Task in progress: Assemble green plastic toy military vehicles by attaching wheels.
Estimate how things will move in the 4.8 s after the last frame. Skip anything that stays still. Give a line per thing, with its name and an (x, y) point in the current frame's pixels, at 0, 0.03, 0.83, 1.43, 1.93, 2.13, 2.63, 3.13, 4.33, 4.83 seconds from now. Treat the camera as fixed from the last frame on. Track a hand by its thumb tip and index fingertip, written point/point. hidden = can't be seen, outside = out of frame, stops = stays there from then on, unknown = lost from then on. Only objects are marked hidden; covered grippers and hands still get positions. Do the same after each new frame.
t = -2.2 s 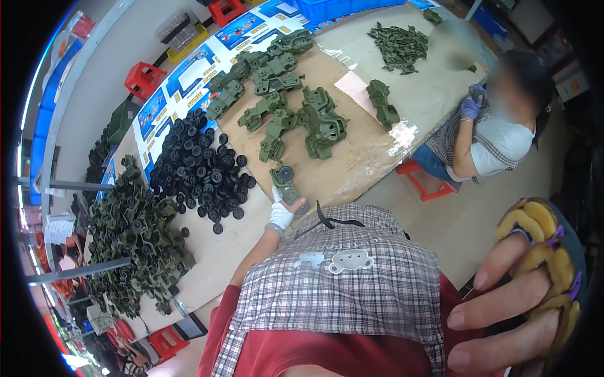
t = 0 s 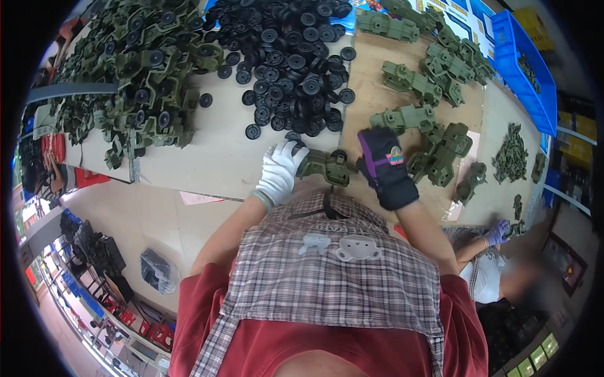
green toy truck: (321, 166) (324, 165) (332, 165) (317, 172) (360, 172) (359, 168) (359, 172) (358, 177) (358, 180) (325, 162)
black plastic wheel: hidden hidden (336, 97) (371, 169) (391, 177) (388, 176) (368, 163) hidden hidden hidden
left hand: (306, 182)/(303, 147) (306, 180)/(303, 146) (315, 176)/(316, 156) (305, 183)/(301, 164) (345, 180)/(343, 162) (343, 178)/(340, 160) (344, 178)/(343, 163) (345, 176)/(345, 168) (349, 173)/(349, 164) (336, 175)/(317, 149)
right hand: (350, 160)/(352, 143) (357, 150)/(357, 136) (348, 106)/(344, 93) (372, 169)/(372, 162) (387, 185)/(392, 169) (389, 185)/(391, 165) (374, 178)/(368, 159) (361, 161)/(364, 150) (358, 161)/(360, 155) (335, 121)/(340, 110)

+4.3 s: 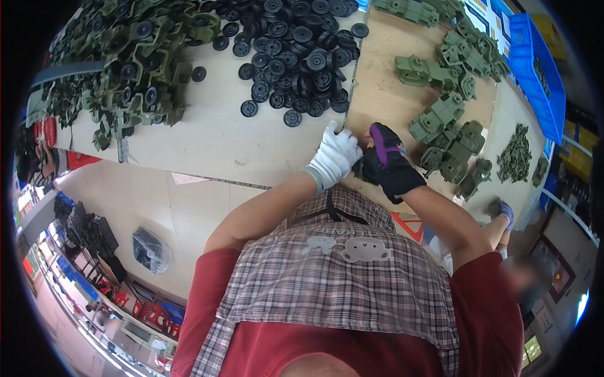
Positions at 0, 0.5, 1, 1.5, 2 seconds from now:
green toy truck: (361, 166) (328, 145) (353, 145) (365, 150) (366, 149)
black plastic wheel: hidden (338, 100) (379, 147) (390, 158) (381, 152)
left hand: (352, 157)/(352, 148) (339, 159)/(320, 130) (346, 166)/(337, 126) (353, 173)/(352, 128) (356, 170)/(353, 125)
right hand: (363, 146)/(366, 139) (341, 100)/(347, 89) (379, 155)/(380, 147) (389, 168)/(394, 147) (381, 166)/(382, 144)

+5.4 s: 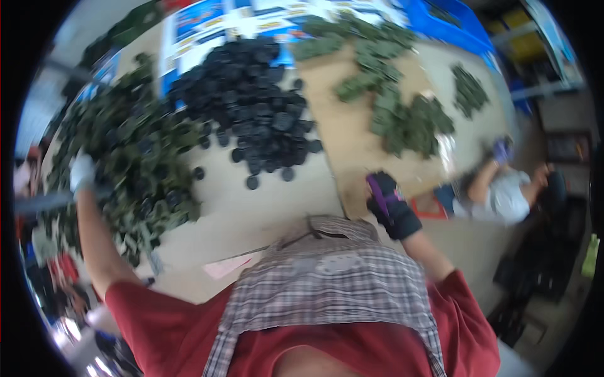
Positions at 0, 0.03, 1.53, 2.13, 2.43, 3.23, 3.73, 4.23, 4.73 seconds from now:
green toy truck: hidden hidden (304, 202) (323, 188) (324, 198) (327, 206) stops
black plastic wheel: hidden hidden (333, 147) (366, 178) (347, 184) (337, 196) (337, 206) hidden hidden
left hand: (90, 159)/(87, 149) (93, 156)/(91, 143) (305, 221)/(288, 201) (317, 200)/(308, 179) (320, 204)/(314, 190) (318, 218)/(314, 199) (317, 217)/(313, 198) (322, 218)/(313, 204) (321, 221)/(315, 207)
right hand: (369, 193)/(367, 183) (379, 188)/(380, 175) (337, 152)/(338, 147) (367, 186)/(367, 176) (351, 194)/(345, 178) (346, 201)/(332, 188) (341, 211)/(337, 196) (323, 201)/(319, 192) (322, 205)/(321, 195)

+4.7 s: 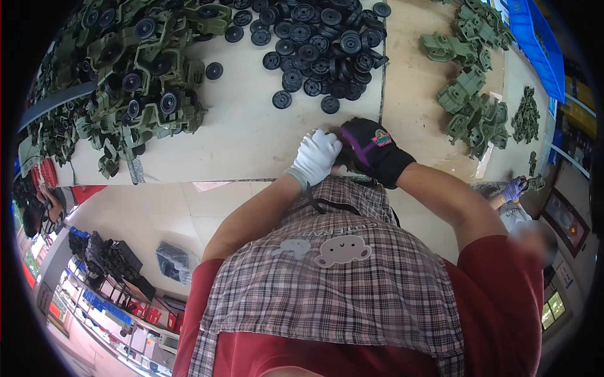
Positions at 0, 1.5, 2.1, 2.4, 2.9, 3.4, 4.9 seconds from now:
green toy truck: (343, 155) (315, 126) (317, 137) (319, 137) (324, 142) (325, 139) (323, 158)
left hand: (336, 165)/(334, 148) (336, 133)/(290, 116) (314, 150)/(303, 136) (312, 148)/(304, 135) (317, 145)/(302, 124) (323, 163)/(307, 122) (330, 165)/(321, 146)
right hand: (346, 151)/(346, 137) (332, 117)/(328, 102) (354, 136)/(354, 121) (355, 142)/(351, 133) (361, 146)/(361, 127) (351, 150)/(344, 131) (307, 132)/(306, 122)

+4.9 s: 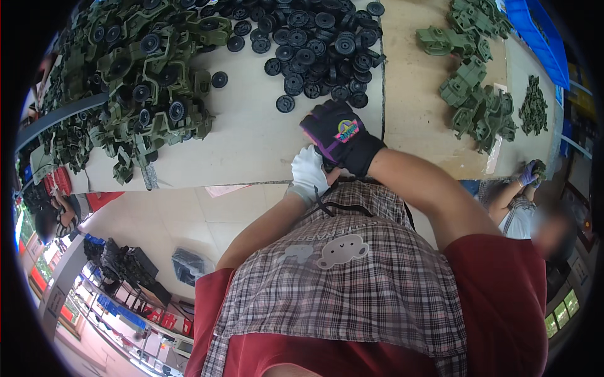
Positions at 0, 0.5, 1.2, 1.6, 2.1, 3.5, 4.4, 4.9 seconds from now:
green toy truck: (328, 160) (323, 150) (309, 128) (332, 149) (329, 151) (322, 160) (313, 136) (309, 137)
black plastic wheel: hidden (355, 94) (360, 136) (371, 138) (345, 143) hidden hidden hidden
left hand: (337, 167)/(327, 149) (319, 148)/(309, 133) (309, 151)/(295, 118) (321, 159)/(327, 133) (318, 157)/(317, 143) (318, 166)/(315, 148) (307, 145)/(296, 116) (322, 149)/(294, 127)
right hand: (311, 135)/(310, 126) (357, 104)/(359, 88) (373, 135)/(374, 126) (373, 138)/(368, 130) (346, 141)/(347, 136) (367, 136)/(374, 119) (365, 96)/(369, 86) (368, 98)/(373, 90)

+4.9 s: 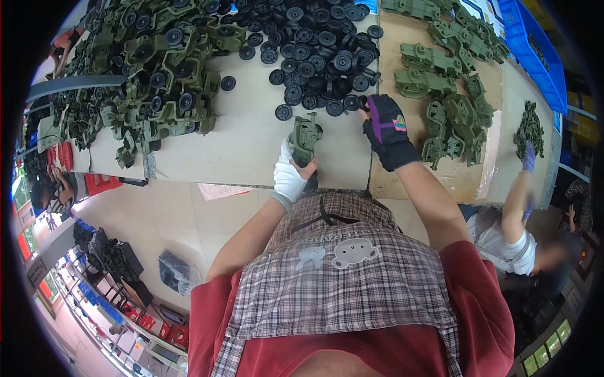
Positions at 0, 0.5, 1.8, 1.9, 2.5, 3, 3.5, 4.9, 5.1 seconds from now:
green toy truck: (304, 146) (333, 150) (314, 176) (314, 178) (322, 175) (305, 152) (294, 145) hidden hidden
black plastic wheel: (364, 105) (358, 148) hidden hidden hidden (309, 135) (311, 121) hidden hidden
black plastic wheel: hidden hidden hidden hidden hidden (351, 110) (348, 116) (368, 173) (380, 173)
left hand: (315, 159)/(291, 135) (340, 168)/(320, 138) (321, 180)/(318, 155) (322, 182)/(322, 159) (327, 184)/(327, 156) (315, 163)/(297, 143) (284, 147)/(300, 137) (409, 97)/(418, 66) (401, 105)/(400, 76)
right hand: (363, 112)/(368, 105) (356, 158)/(354, 136) (313, 154)/(309, 143) (314, 158)/(310, 148) (307, 140)/(306, 130) (356, 124)/(353, 110) (351, 125)/(352, 117) (366, 183)/(372, 169) (375, 183)/(382, 169)

